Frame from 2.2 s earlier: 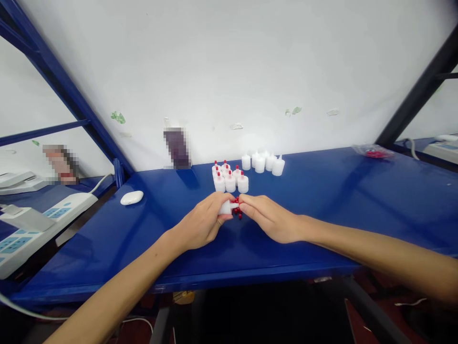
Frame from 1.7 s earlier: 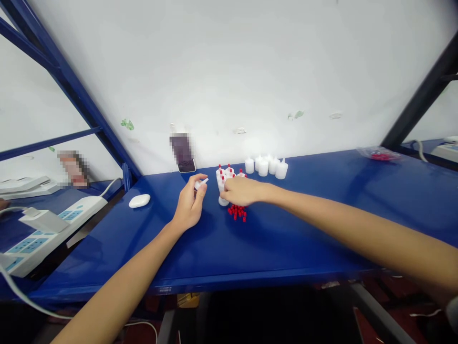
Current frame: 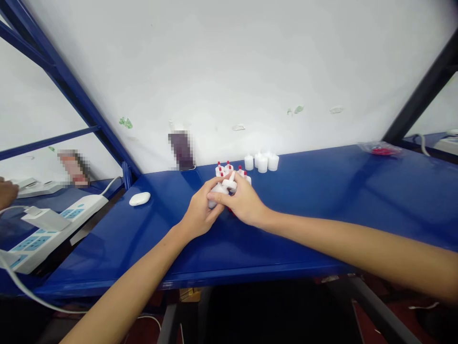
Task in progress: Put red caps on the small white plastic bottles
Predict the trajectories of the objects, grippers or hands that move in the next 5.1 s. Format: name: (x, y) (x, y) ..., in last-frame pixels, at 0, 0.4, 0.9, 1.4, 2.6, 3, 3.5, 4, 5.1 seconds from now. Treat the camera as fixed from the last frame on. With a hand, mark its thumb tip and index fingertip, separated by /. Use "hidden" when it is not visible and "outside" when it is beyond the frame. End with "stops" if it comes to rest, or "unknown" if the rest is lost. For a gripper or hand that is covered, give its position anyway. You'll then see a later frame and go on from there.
small white plastic bottle: (220, 190) (212, 193) (219, 200) (222, 201) (218, 197) (241, 176) hidden hidden hidden
small white plastic bottle: hidden hidden hidden hidden hidden (208, 189) (200, 185) (212, 196) (218, 199)
left hand: (224, 199)/(224, 179) (222, 196)/(220, 184) (228, 206)/(228, 192) (229, 210)/(233, 193) (226, 202)/(225, 189) (218, 190)/(216, 178) (210, 182)/(210, 185) (222, 196)/(220, 198) (225, 203)/(226, 195)
right hand: (210, 195)/(221, 186) (229, 194)/(231, 198) (249, 203)/(251, 204) (249, 202)/(254, 205) (234, 190)/(241, 200) (239, 172)/(251, 180) (223, 184)/(232, 188) (252, 204)/(247, 202) (235, 195)/(234, 195)

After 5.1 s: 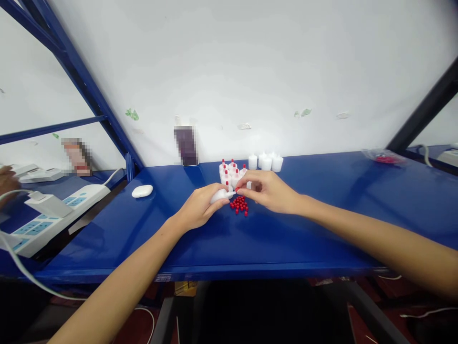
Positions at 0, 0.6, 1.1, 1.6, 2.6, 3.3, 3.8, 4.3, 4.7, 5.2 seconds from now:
small white plastic bottle: (220, 196) (222, 192) (230, 177) hidden hidden hidden hidden hidden hidden hidden
small white plastic bottle: hidden hidden (213, 194) (214, 200) (222, 209) (218, 200) (221, 203) (224, 204) (222, 207) (226, 197)
small red cap: hidden hidden hidden hidden hidden hidden (257, 206) (241, 197) (238, 203) (238, 198)
left hand: (228, 200)/(229, 193) (228, 196)/(227, 187) (222, 193)/(222, 193) (225, 201)/(226, 199) (232, 211)/(237, 208) (230, 199)/(231, 202) (232, 205)/(232, 203) (233, 209)/(237, 197) (231, 211)/(233, 198) (232, 205)/(228, 187)
right hand: (239, 192)/(237, 193) (234, 189)/(236, 196) (231, 173)/(242, 179) (246, 179)/(249, 187) (252, 203)/(239, 209) (260, 212)/(256, 208) (264, 215)/(264, 216) (243, 201)/(243, 201) (240, 206)/(242, 209) (239, 192)/(250, 202)

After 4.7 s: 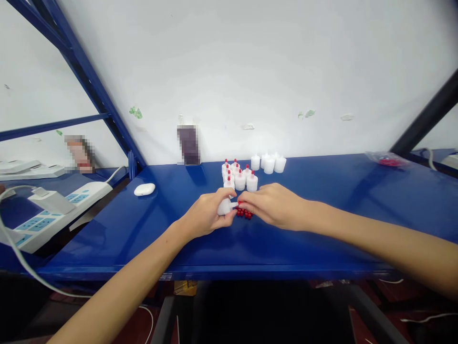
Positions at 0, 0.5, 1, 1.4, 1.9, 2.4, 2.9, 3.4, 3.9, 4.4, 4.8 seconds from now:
small white plastic bottle: (225, 206) (229, 197) (243, 191) (242, 192) (242, 192) (242, 192) (242, 192) (242, 192) (237, 189) stops
small white plastic bottle: hidden hidden (222, 194) (227, 198) (227, 203) (227, 204) (227, 203) (249, 178) hidden hidden hidden
small red cap: (240, 204) (241, 198) (241, 192) (242, 187) stops
small red cap: hidden hidden hidden hidden (246, 199) (241, 199) (236, 198) hidden hidden hidden hidden
left hand: (233, 211)/(235, 198) (234, 205)/(231, 187) (225, 196)/(228, 189) (233, 205)/(238, 195) (235, 207)/(237, 201) (234, 209)/(239, 202) (232, 212)/(236, 205) (208, 179)/(214, 184) (210, 181)/(208, 199) (215, 185)/(214, 199) (217, 187)/(215, 201)
right hand: (243, 206)/(245, 210) (241, 192)/(252, 202) (240, 188)/(252, 196) (258, 205)/(256, 206) (250, 200)/(250, 204) (244, 201)/(241, 203) (240, 203)/(247, 213) (254, 179)/(267, 185) (237, 179)/(250, 185) (254, 161)/(266, 168) (274, 173)/(279, 166)

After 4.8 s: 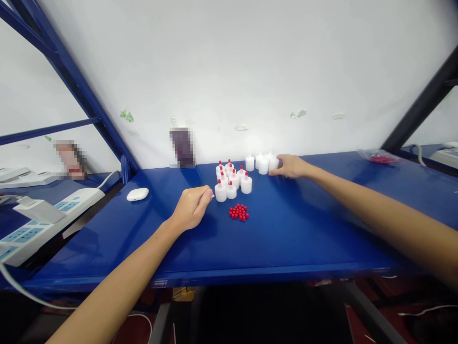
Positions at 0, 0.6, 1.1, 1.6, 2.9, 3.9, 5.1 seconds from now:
small white plastic bottle: (273, 165) (263, 176) (219, 187) (216, 184) (219, 203) (219, 205) (230, 177)
left hand: (211, 191)/(210, 205) (219, 201)/(217, 195) (219, 200)/(215, 181) (218, 194)/(209, 175) (224, 208)/(226, 196) (224, 212)/(228, 198) (213, 194)/(213, 194)
right hand: (269, 173)/(274, 166) (258, 188)/(266, 187) (212, 200)/(221, 200) (208, 196)/(213, 193) (249, 216)/(250, 216) (242, 200)/(241, 204) (231, 174)/(245, 179)

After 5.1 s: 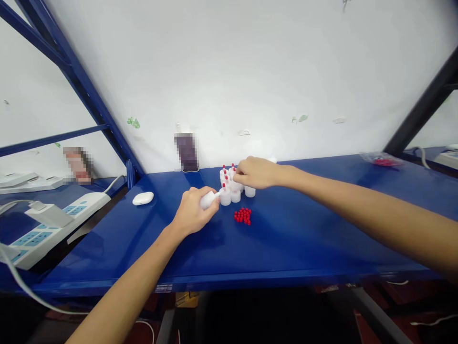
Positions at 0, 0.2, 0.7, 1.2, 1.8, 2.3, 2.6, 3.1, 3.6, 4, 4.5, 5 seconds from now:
small white plastic bottle: (208, 199) (207, 201) (211, 202) (212, 202) (215, 205) (219, 205) (224, 206) (228, 206) (229, 211) (229, 205) (249, 200) (245, 199)
left hand: (218, 197)/(217, 197) (218, 199)/(217, 201) (221, 199)/(219, 204) (220, 200)/(219, 203) (224, 204)/(223, 204) (228, 209)/(229, 200) (230, 213)/(232, 201) (231, 214)/(232, 201) (234, 218)/(236, 203) (233, 211)/(237, 197) (221, 192)/(218, 188) (218, 198)/(218, 198)
right hand: (236, 177)/(249, 182) (233, 180)/(244, 186) (235, 181)/(244, 185) (235, 184)/(242, 186) (254, 210)/(255, 209) (251, 206)/(255, 210) (246, 201)/(246, 206) (246, 202)/(243, 204) (249, 209)/(248, 212) (245, 202)/(250, 210) (251, 194)/(262, 203) (263, 174)/(263, 172)

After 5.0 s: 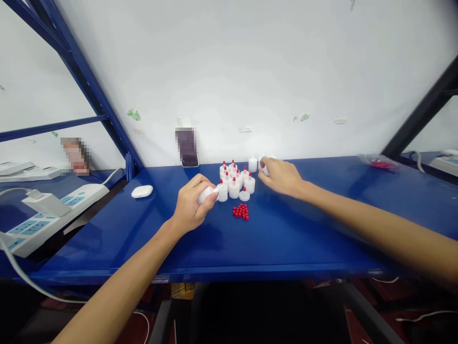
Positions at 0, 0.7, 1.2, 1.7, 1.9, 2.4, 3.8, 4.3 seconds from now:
small white plastic bottle: (207, 194) (208, 196) (218, 201) (227, 205) (225, 205) (228, 213) (245, 191) (243, 198)
small white plastic bottle: (264, 169) (269, 183) (272, 182) (272, 182) (272, 182) (272, 182) hidden hidden
small red cap: hidden hidden hidden (244, 198) (241, 202) (245, 209) hidden hidden
left hand: (218, 192)/(218, 193) (218, 193)/(219, 199) (226, 202)/(223, 205) (236, 214)/(235, 202) (235, 214)/(235, 203) (239, 220)/(235, 211) (220, 180)/(220, 173) (219, 180)/(218, 184)
right hand: (262, 172)/(263, 169) (268, 184)/(265, 173) (251, 208)/(245, 207) (248, 202)/(247, 201) (245, 204)/(243, 203) (248, 213)/(252, 215) (250, 186)/(262, 188) (245, 184)/(248, 189)

